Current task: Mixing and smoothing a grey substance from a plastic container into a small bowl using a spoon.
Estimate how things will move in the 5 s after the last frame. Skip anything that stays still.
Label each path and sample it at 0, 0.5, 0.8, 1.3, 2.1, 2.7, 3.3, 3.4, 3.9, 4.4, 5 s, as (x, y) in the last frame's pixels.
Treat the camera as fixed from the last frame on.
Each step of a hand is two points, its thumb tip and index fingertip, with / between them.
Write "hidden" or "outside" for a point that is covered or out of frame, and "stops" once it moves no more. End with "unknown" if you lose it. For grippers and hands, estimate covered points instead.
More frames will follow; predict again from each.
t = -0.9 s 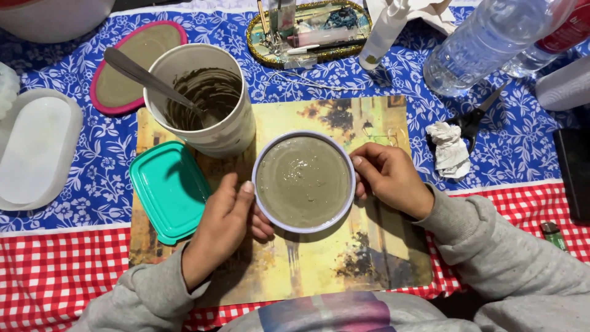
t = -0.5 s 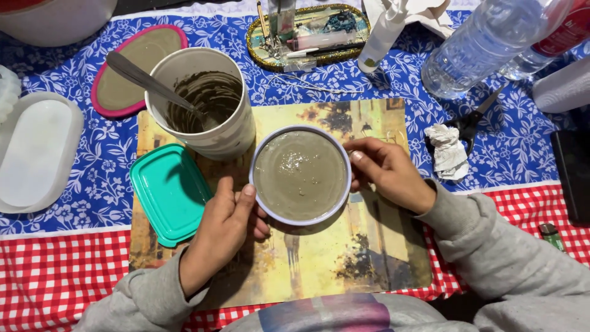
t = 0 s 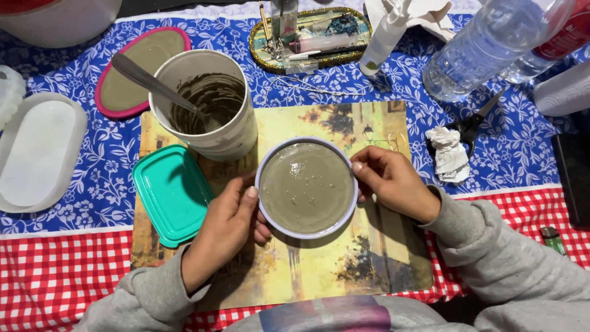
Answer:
left hand: (252, 186)/(261, 181) (255, 191)/(266, 168) stops
right hand: (355, 166)/(353, 174) (356, 178)/(358, 184) (355, 177)/(357, 182) (355, 174)/(358, 180) stops

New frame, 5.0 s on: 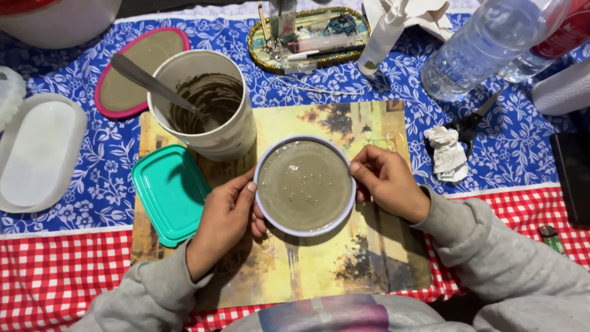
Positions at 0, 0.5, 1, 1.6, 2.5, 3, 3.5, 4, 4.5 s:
left hand: (254, 187)/(265, 167) (254, 188)/(266, 168) (255, 186)/(267, 167) (245, 184)/(252, 185) (252, 187)/(264, 165) (252, 194)/(263, 163) (248, 203)/(263, 161) stops
right hand: (353, 168)/(353, 173) (353, 169)/(353, 174) (350, 168)/(351, 173) (356, 178)/(357, 188) (353, 174)/(355, 179) stops

